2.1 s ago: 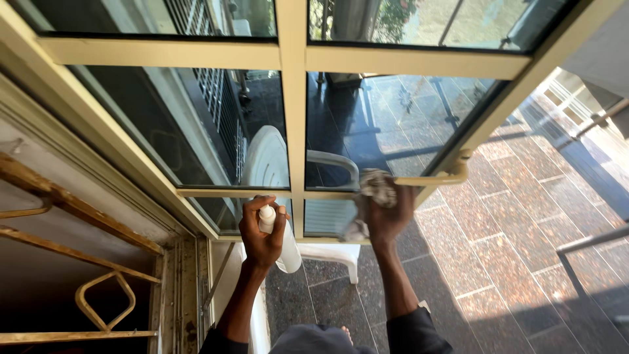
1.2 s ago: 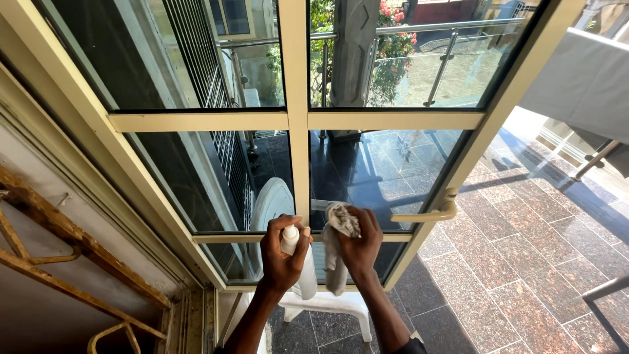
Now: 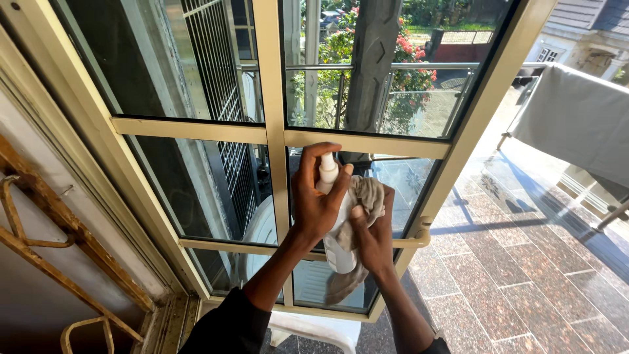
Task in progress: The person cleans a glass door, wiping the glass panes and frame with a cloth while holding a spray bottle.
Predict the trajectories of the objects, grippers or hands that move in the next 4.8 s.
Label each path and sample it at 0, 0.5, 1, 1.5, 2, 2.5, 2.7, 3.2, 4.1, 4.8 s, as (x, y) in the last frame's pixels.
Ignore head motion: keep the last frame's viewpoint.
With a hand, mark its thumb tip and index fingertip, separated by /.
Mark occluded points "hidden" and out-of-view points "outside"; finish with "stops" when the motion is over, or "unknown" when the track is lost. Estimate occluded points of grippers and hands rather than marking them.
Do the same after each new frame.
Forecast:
white spray bottle: (336, 214) (327, 216) (275, 266) (278, 262) (295, 247) (288, 231) (270, 237) (283, 233) (275, 260) (237, 284)
white cleaning cloth: (360, 218) (353, 220) (362, 258) (364, 234) (354, 221) (324, 216) (303, 222) (302, 237) (306, 202) (254, 227)
cream-framed glass door panel: (276, 136) (276, 136) (258, 142) (281, 123) (287, 103) (287, 83) (276, 84) (316, 81) (214, 103) (214, 103)
cream-framed glass door panel: hidden hidden hidden hidden hidden (147, 203) (147, 203) (147, 203) (147, 203) (99, 212)
left hand: (350, 169)/(338, 148) (345, 196)/(319, 157) (277, 243)/(251, 208) (286, 242)/(259, 210) (306, 231)/(283, 200) (297, 216)/(270, 191) (277, 221)/(247, 198) (289, 216)/(258, 194) (288, 243)/(264, 211) (246, 263)/(212, 239)
right hand: (350, 208)/(366, 187) (347, 219)/(363, 198) (369, 254)/(358, 228) (370, 226)/(365, 202) (364, 229)/(353, 200) (334, 222)/(322, 196) (318, 224)/(296, 199) (301, 212)/(283, 194) (312, 186)/(301, 168) (247, 206)/(241, 187)

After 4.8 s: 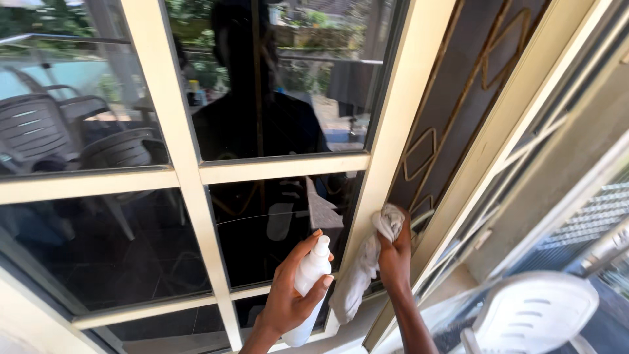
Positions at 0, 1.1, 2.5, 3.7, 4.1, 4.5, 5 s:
white spray bottle: (309, 290) (269, 299) (382, 321) outside hidden hidden hidden
white cleaning cloth: (371, 251) (319, 256) (299, 288) outside outside hidden hidden
cream-framed glass door panel: (189, 177) (98, 207) outside outside outside outside outside
left hand: (329, 280)/(320, 235) (285, 287)/(248, 257) (370, 291)/(335, 287) unknown
right hand: (380, 226)/(387, 206) (313, 254)/(302, 234) (311, 305)/(262, 291) unknown

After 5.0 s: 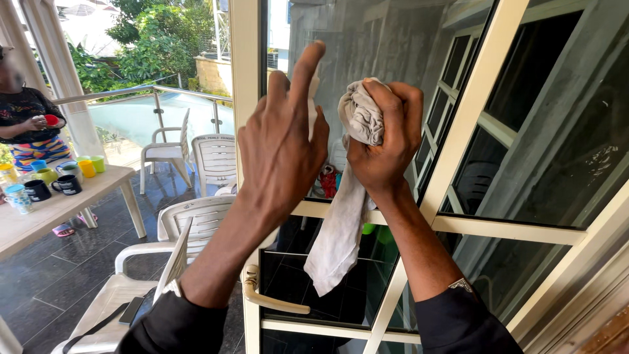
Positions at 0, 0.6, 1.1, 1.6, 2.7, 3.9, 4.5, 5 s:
white spray bottle: (303, 128) (276, 160) (288, 164) (312, 165) (314, 117) (343, 153) (297, 144) (268, 157)
white cleaning cloth: (349, 177) (345, 134) (406, 149) (403, 146) (433, 133) (451, 135) (412, 113) (391, 120)
left hand: (316, 112)/(309, 47) (302, 103)/(289, 37) (314, 108)/(307, 42) (342, 106)/(315, 6) (348, 56)/outside (405, 54)/outside (354, 63)/outside (322, 75)/outside
right hand: (360, 111)/(369, 80) (352, 43)/outside (423, 62)/(430, 39) (399, 52)/(418, 12) (444, 37)/(468, 15) (475, 32)/(501, 2) (414, 10)/outside (353, 12)/outside

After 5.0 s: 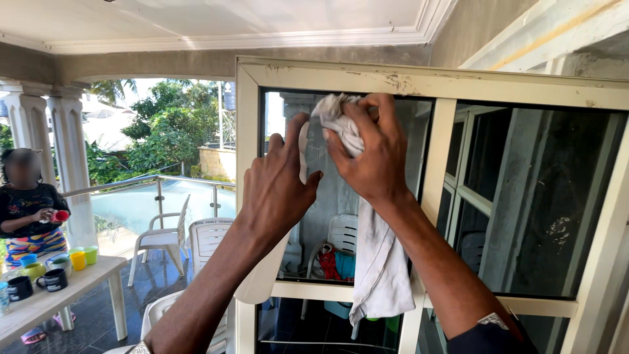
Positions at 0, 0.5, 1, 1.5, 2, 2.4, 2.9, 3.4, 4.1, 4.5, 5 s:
white spray bottle: (275, 241) (247, 246) (234, 260) (238, 257) (255, 252) (263, 264) (316, 261) (319, 268) (279, 267) (265, 266) (251, 266)
white cleaning cloth: (371, 206) (317, 199) (308, 221) (308, 218) (366, 202) (342, 251) (413, 233) (398, 243) (367, 236) (352, 244) (320, 245)
left hand: (316, 176)/(301, 114) (293, 178)/(269, 116) (281, 192)/(255, 130) (281, 193)/(256, 134) (296, 194)/(273, 139) (307, 203)/(284, 146) (359, 199)/(358, 145) (351, 205)/(359, 154) (314, 208)/(309, 153) (299, 202)/(286, 150) (281, 202)/(267, 151)
right hand: (335, 135)/(346, 107) (285, 123)/(282, 96) (275, 149)/(261, 132) (286, 156)/(274, 137) (369, 142)/(369, 125) (316, 193)/(305, 176) (421, 169)/(419, 157) (387, 182)/(388, 166) (356, 182)/(351, 163) (311, 187)/(307, 169) (292, 184)/(283, 176)

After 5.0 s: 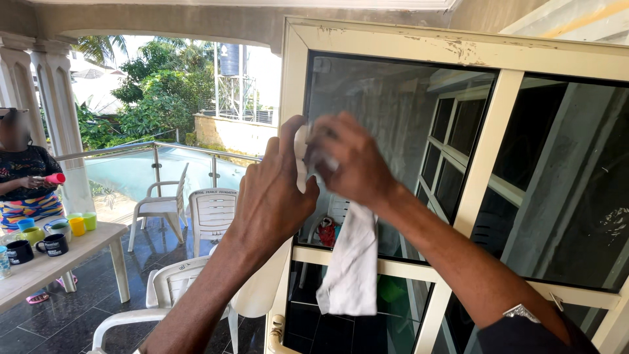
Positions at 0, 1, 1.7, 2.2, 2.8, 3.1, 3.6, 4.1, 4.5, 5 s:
white spray bottle: (271, 258) (280, 265) (318, 270) (385, 267) (402, 238) (381, 226) (371, 224) (366, 222) (363, 224) (323, 245)
white cleaning cloth: (352, 234) (357, 265) (459, 251) (457, 255) (466, 238) (471, 204) (488, 200) (485, 198) (482, 207) (453, 201)
left hand: (309, 179)/(296, 114) (322, 185)/(314, 119) (359, 198)/(367, 138) (447, 192)/(459, 138) (460, 156)/(471, 96) (422, 152)/(434, 87) (408, 150)/(409, 85) (402, 155)/(402, 92) (399, 154)/(400, 90) (360, 173)/(355, 108)
right hand: (319, 158)/(311, 147) (345, 213)/(341, 196) (471, 185)/(478, 165) (456, 189)/(463, 168) (462, 160)/(481, 143) (474, 110)/(488, 82) (485, 101)/(500, 73) (479, 102)/(494, 72) (474, 110)/(491, 82) (431, 99)/(441, 69)

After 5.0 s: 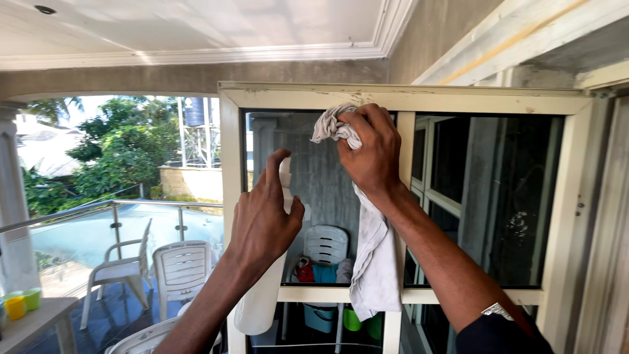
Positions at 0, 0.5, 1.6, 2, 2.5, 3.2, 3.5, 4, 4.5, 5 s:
white spray bottle: (267, 267) (243, 277) (212, 289) (226, 292) (251, 296) (279, 300) (276, 304) (267, 310) (261, 316) (256, 334)
white cleaning cloth: (371, 216) (349, 217) (284, 269) (300, 264) (365, 270) (391, 265) (379, 288) (353, 313) (379, 308) (341, 310)
left hand: (294, 203)/(282, 151) (269, 209)/(252, 158) (240, 213)/(219, 166) (254, 224)/(235, 176) (278, 232)/(264, 186) (307, 238)/(295, 192) (304, 241)/(292, 196) (294, 248)/(280, 204) (289, 251)/(273, 208) (278, 277)/(260, 231)
right hand: (343, 138)/(343, 116) (306, 138)/(303, 117) (249, 203)/(241, 176) (285, 202)/(278, 176) (330, 195)/(333, 168) (382, 202)/(381, 172) (376, 234)/(374, 207) (348, 269)/(341, 248) (367, 269)/(374, 257) (334, 288)/(331, 266)

